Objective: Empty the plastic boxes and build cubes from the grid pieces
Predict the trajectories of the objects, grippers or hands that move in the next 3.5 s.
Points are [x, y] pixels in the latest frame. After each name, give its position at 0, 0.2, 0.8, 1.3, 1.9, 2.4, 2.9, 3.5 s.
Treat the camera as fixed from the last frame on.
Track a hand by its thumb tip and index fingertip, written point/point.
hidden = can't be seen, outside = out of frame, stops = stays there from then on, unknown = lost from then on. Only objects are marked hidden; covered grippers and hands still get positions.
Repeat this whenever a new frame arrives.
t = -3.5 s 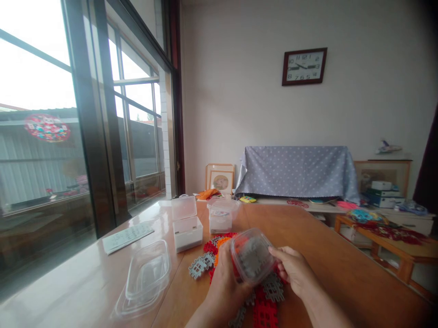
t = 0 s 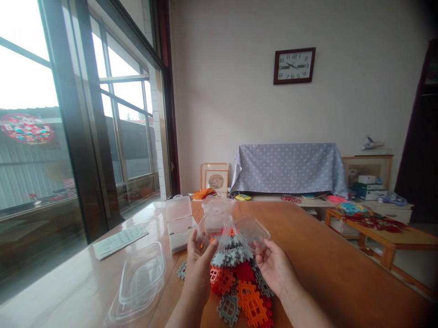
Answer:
clear plastic tub: [213, 232] [214, 230] [217, 230] [224, 230] [228, 235] [230, 236] [217, 238] [146, 250]
clear plastic lid: [252, 234] [253, 231] [260, 226] [244, 239] [238, 240] [237, 240] [221, 241] [149, 256]
left hand: [212, 240]/[197, 230] [212, 240]/[203, 229] [211, 241]/[207, 237] [212, 241]/[213, 232] [222, 246]/[213, 230] [227, 251]/[215, 232] [210, 250]/[200, 233] [146, 253]/[120, 251]
right hand: [263, 240]/[264, 240] [264, 237]/[264, 236] [271, 234]/[271, 235] [256, 241]/[257, 240] [252, 244]/[251, 241] [250, 246]/[248, 241] [246, 250]/[245, 245] [245, 252]/[246, 248]

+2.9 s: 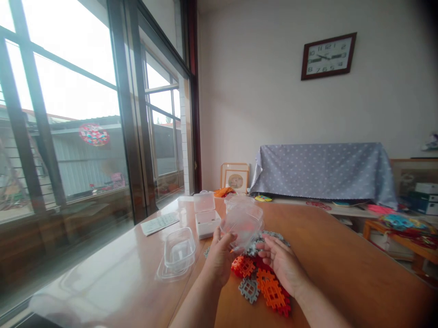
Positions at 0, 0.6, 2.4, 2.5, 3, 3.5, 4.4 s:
clear plastic tub: [241, 226] [186, 228] hidden [234, 193] stops
clear plastic lid: [244, 230] [187, 233] hidden [237, 198] stops
pile of red, orange and gray grid pieces: [257, 272] [257, 272] [257, 272] [257, 272] [257, 272] [258, 261] [254, 256]
left hand: [235, 234]/[226, 221] [186, 230]/[167, 227] unknown
right hand: [266, 240]/[265, 237] [265, 241]/[266, 239] [271, 231]/[267, 236] [272, 232]/[267, 236] [282, 230]/[280, 231] [270, 256]/[267, 238] [270, 239]/[268, 243]

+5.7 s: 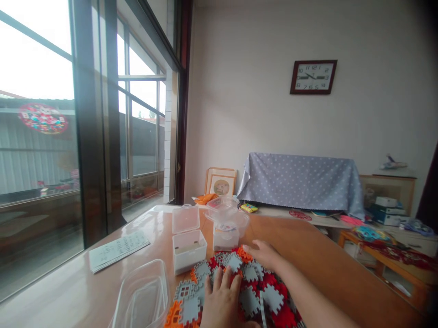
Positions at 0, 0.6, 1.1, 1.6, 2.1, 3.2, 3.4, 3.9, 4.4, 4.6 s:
pile of red, orange and gray grid pieces: [236, 293] [234, 293] [236, 302] [236, 311] [232, 313] [226, 303] [226, 303] [227, 305] [232, 306] [236, 304]
left hand: [252, 324]/[241, 276] [257, 324]/[241, 278] [256, 322]/[232, 260] [231, 282]/[220, 255] unknown
right hand: [245, 247]/[251, 242] [245, 262]/[246, 258] [243, 260]/[245, 258] [244, 259]/[242, 259] [239, 271]/[236, 266] [224, 254]/[222, 256] [223, 256]/[218, 257] [218, 266]/[217, 267] [235, 258]/[239, 262] [244, 253]/[246, 259]

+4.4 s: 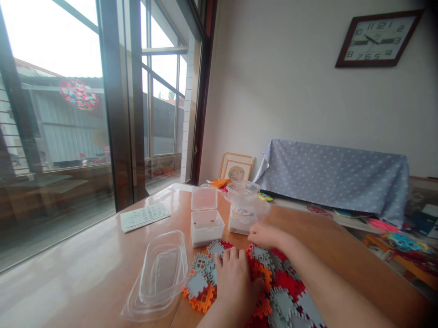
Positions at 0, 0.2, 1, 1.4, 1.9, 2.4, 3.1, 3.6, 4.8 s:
pile of red, orange and gray grid pieces: [250, 285] [254, 284] [258, 289] [261, 290] [262, 295] [268, 302] [268, 302] [267, 300] [254, 300]
left hand: [261, 282]/[248, 262] [261, 281]/[249, 257] [275, 290]/[254, 254] [271, 287]/[253, 251] [244, 250]/[241, 241] [258, 252]/[253, 238] outside/[296, 295] outside/[293, 295] [243, 248]/[243, 233]
right hand: [253, 241]/[256, 246] [263, 238]/[264, 244] [259, 239]/[265, 250] [265, 248]/[264, 247] [262, 247]/[258, 242] [287, 233]/[282, 233] [295, 260]/[296, 262] [289, 254]/[294, 271] [258, 245]/[254, 241]

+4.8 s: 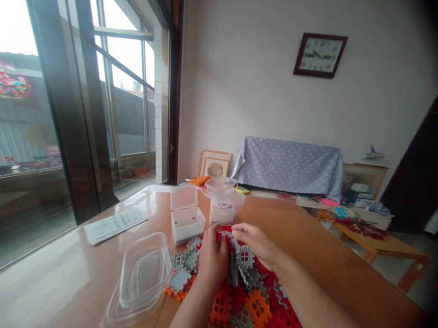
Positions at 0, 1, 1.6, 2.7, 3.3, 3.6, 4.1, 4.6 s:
left hand: [222, 238]/[221, 225] outside/[275, 268] [260, 286]/[261, 255] [234, 244]/[231, 234] [239, 255]/[233, 240] [238, 255]/[233, 240] [233, 253]/[229, 236] [229, 250]/[231, 239]
right hand: [234, 232]/[231, 230] [289, 305]/[292, 267] [269, 272]/[263, 254] [271, 325]/[269, 274] [265, 310]/[261, 264] [259, 306]/[252, 258] [262, 282]/[251, 267] [263, 257]/[259, 253]

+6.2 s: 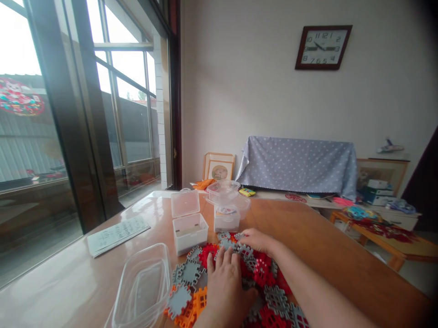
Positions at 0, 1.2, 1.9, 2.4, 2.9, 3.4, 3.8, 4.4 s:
pile of red, orange and gray grid pieces: [235, 282] [235, 283] [238, 288] [242, 289] [241, 294] [235, 298] [228, 300] [229, 298]
left hand: [251, 293]/[242, 260] [240, 273]/[238, 261] [260, 285]/[247, 256] [254, 283]/[245, 258] [263, 284]/[253, 260] [255, 289]/[253, 271] [247, 281]/[252, 270] [247, 279]/[252, 274]
right hand: [240, 244]/[239, 244] [225, 225]/[222, 238] [242, 234]/[246, 243] [263, 233]/[266, 242] [295, 255]/[304, 272] [270, 251]/[275, 262] outside/[289, 286] outside/[267, 297]

